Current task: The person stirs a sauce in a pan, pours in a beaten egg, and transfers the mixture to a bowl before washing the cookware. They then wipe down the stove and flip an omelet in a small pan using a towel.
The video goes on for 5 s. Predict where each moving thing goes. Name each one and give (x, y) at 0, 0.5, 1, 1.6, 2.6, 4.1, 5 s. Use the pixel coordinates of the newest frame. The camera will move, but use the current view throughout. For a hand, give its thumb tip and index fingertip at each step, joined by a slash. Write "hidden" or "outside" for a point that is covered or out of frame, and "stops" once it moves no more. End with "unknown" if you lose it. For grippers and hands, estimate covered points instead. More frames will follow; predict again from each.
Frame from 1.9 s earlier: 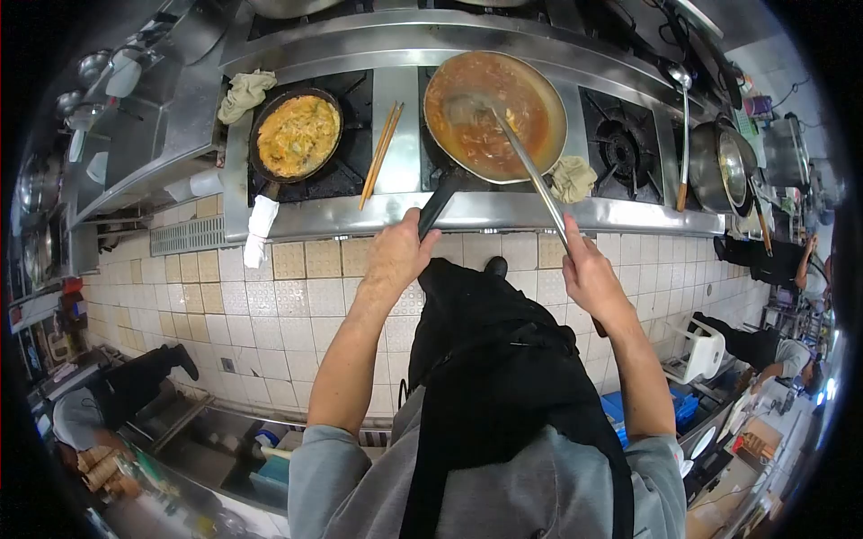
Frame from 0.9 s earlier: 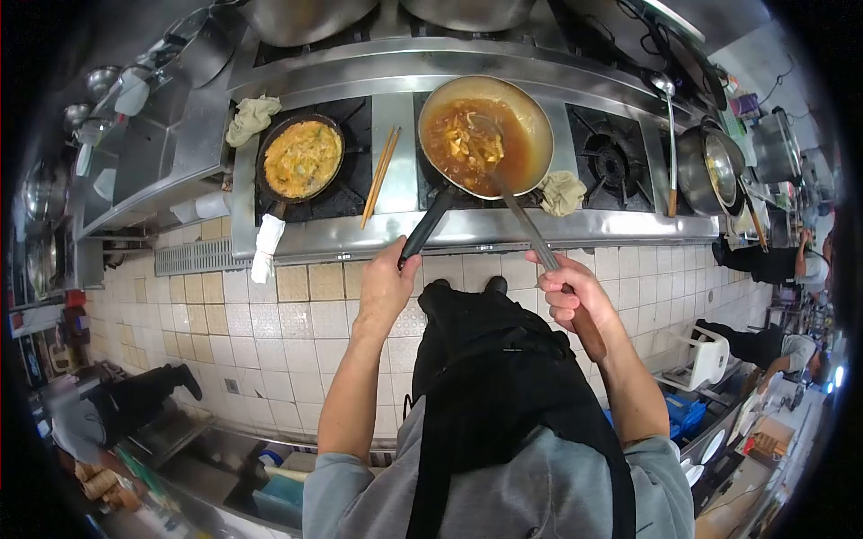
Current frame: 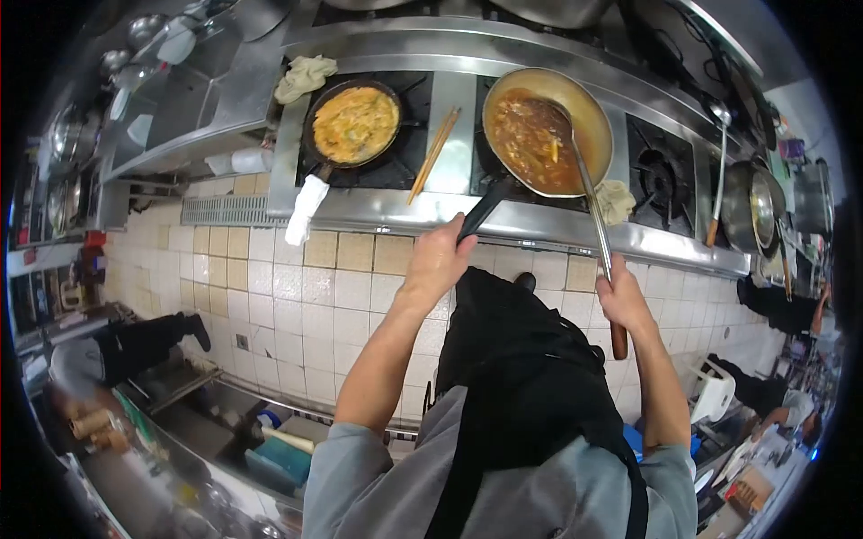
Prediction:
long metal ladle with wooden handle: (591, 199) (586, 217) (614, 225) (635, 221) (646, 231) (626, 208) (665, 236)
left hand: (472, 239)/(460, 217) (474, 241)/(460, 215) (434, 272)/(417, 248) (445, 332)/(441, 303) (552, 86)/(586, 120) outside (590, 285)/(598, 257)
right hand: (602, 280)/(604, 263) (602, 310)/(601, 299) (615, 293)/(612, 285) (622, 315)/(630, 306) (646, 347)/(644, 337) (610, 310)/(614, 302) (655, 339)/(653, 330)

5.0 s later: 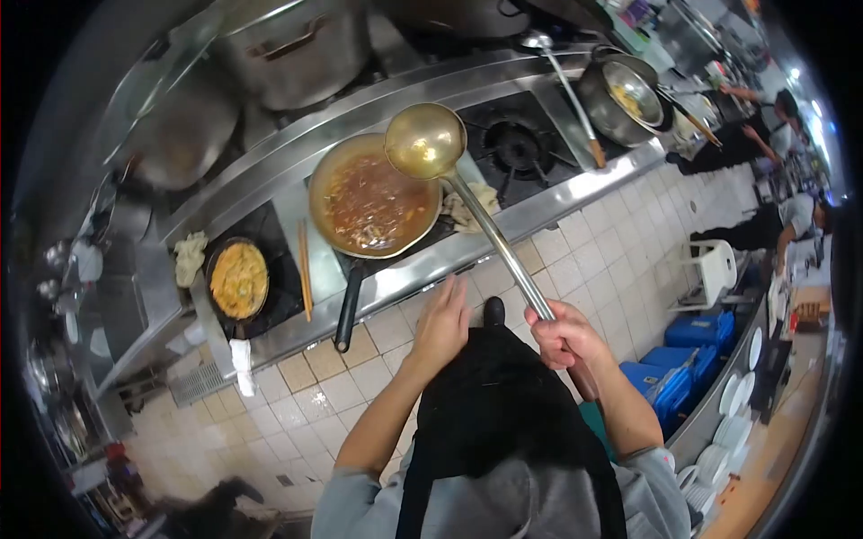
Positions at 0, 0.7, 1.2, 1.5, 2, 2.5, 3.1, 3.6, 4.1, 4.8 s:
long metal ladle with wooden handle: (491, 232) (694, 315) (727, 254) (734, 239) (748, 239) (749, 217) (757, 190) (763, 189) (764, 180) (770, 170)
crumpled beige cloth: (472, 206) (500, 212) (503, 217) (503, 217) (503, 217) (503, 217) hidden hidden hidden hidden
left hand: (468, 308)/(461, 280) (511, 232)/(513, 211) (674, 228)/(672, 215) (716, 216)/(720, 197) (766, 176)/(771, 203) (800, 167)/(815, 186) (739, 135)/(738, 129) (747, 138)/(743, 134) (750, 143)/(745, 150) (754, 137)/(748, 136)
right hand: (539, 329)/(533, 322) (688, 372)/(687, 367) (726, 297)/(725, 294) (737, 278)/(735, 276) (749, 266)/(747, 265) (751, 237)/(750, 237) (759, 198)/(758, 198) (764, 194)/(763, 194) (764, 186)/(764, 184) (771, 174)/(770, 174)

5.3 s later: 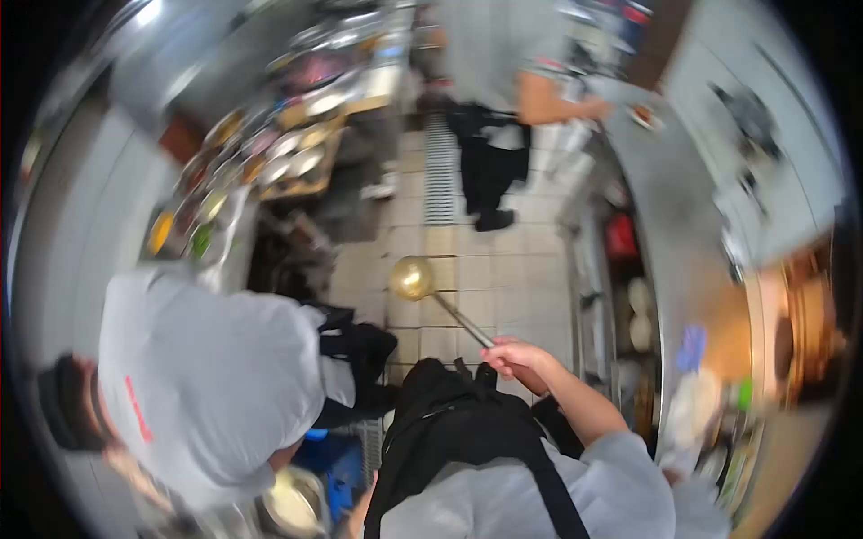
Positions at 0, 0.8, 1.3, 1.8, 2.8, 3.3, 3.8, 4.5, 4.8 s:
long metal ladle with wooden handle: (461, 319) (356, 249) (287, 156) (199, 157) (158, 206) stops
left hand: (370, 458)/(364, 442) (318, 341)/(315, 329) (308, 289)/(303, 294) (295, 296)/(302, 303) (225, 278)/(222, 279) (230, 287)/(226, 287) (214, 298)/(218, 290) (212, 297)/(216, 294) (254, 314)/(251, 316)
right hand: (487, 362)/(488, 361) (401, 255)/(387, 258) (334, 152)/(320, 162) (224, 146)/(216, 158) (169, 205)/(170, 205) (171, 207)/(172, 207) (168, 207)/(170, 208) (159, 198)/(161, 202) (165, 205)/(166, 206)

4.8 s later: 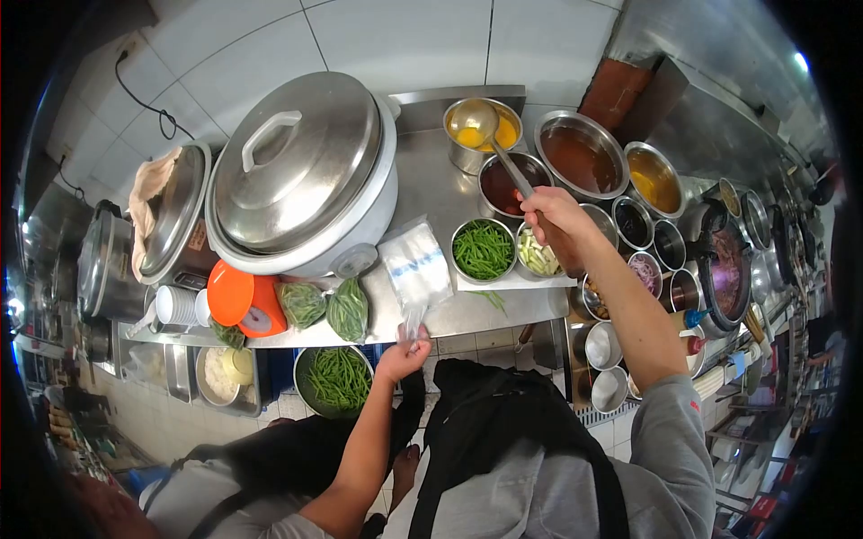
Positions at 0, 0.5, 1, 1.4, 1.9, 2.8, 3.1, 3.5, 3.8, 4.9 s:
long metal ladle with wooden handle: (512, 170) (508, 171) (512, 171) (513, 170) (517, 167) (516, 167) (514, 168) (514, 170) (513, 173) (534, 174)
left hand: (405, 345)/(400, 344) (353, 368)/(348, 378) (329, 396)/(324, 398) (365, 389)/(355, 386) (278, 397)/(281, 398) (309, 396)/(305, 390) (295, 389)/(298, 388) (354, 416)/(348, 409) (381, 429)/(369, 423) (414, 364)/(437, 357)
right hand: (525, 203)/(524, 204) (522, 201)/(522, 202) (520, 205)/(522, 209) (523, 201)/(528, 206) (531, 195)/(521, 194) (532, 196)/(523, 195) (529, 196)/(524, 197) (534, 193)/(525, 193) (539, 197)/(525, 196) (565, 206)/(541, 196)

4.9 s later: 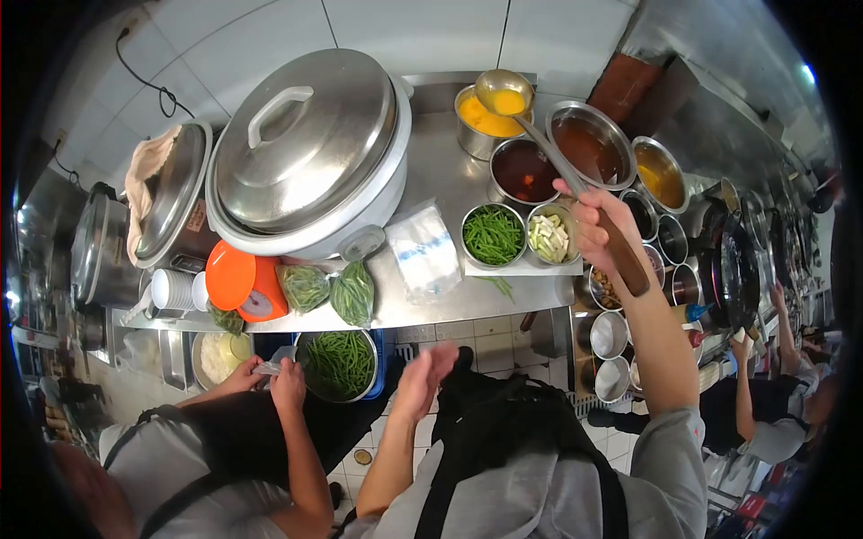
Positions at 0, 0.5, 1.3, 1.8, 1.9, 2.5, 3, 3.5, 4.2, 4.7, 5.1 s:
long metal ladle with wooden handle: (557, 160) (604, 324) (467, 529) outside outside (232, 525) (199, 516) (154, 460) (113, 438) (93, 425) (88, 403)
left hand: (424, 350)/(447, 343) (440, 368)/(463, 358) outside outside outside outside outside outside (218, 509)/(223, 508) (159, 488)/(162, 487) (131, 463)/(133, 462)
right hand: (586, 194)/(562, 183) (683, 406)/(652, 383) (530, 532)/(512, 525) outside outside (252, 532)/(249, 527) (210, 521)/(209, 518) (161, 465)/(163, 463) (115, 440)/(118, 440) (95, 429)/(98, 428) (90, 406)/(92, 405)

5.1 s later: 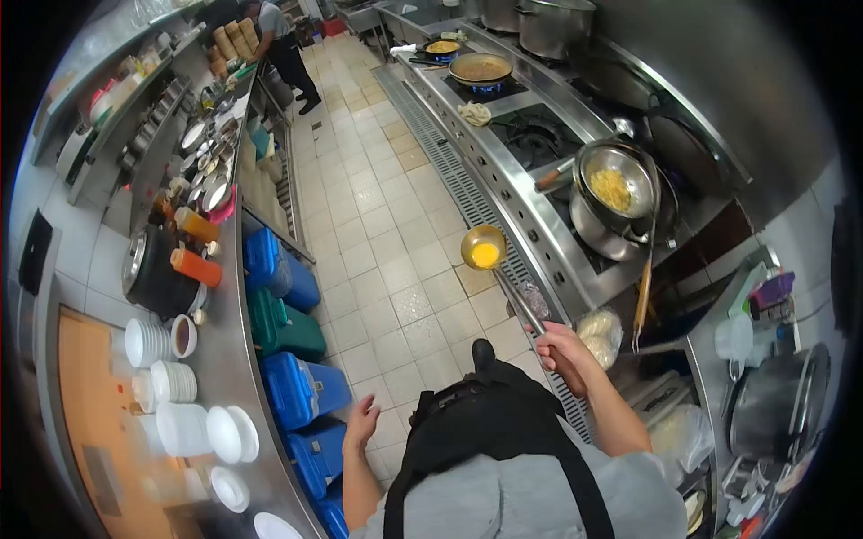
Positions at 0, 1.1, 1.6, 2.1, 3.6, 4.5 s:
long metal ladle with wooden handle: (519, 303) (384, 89) (430, 44) (453, 33) (452, 37) (463, 25)
left hand: (378, 407)/(372, 395) (289, 252)/(290, 252) (320, 178)/(322, 177) (335, 181)/(339, 184) (344, 124)/(347, 128) (441, 83)/(452, 80)
right hand: (540, 342)/(529, 330) (389, 97)/(387, 99) (427, 55)/(428, 56) (442, 42)/(449, 44) (432, 43)/(444, 46) (430, 39)/(446, 34)

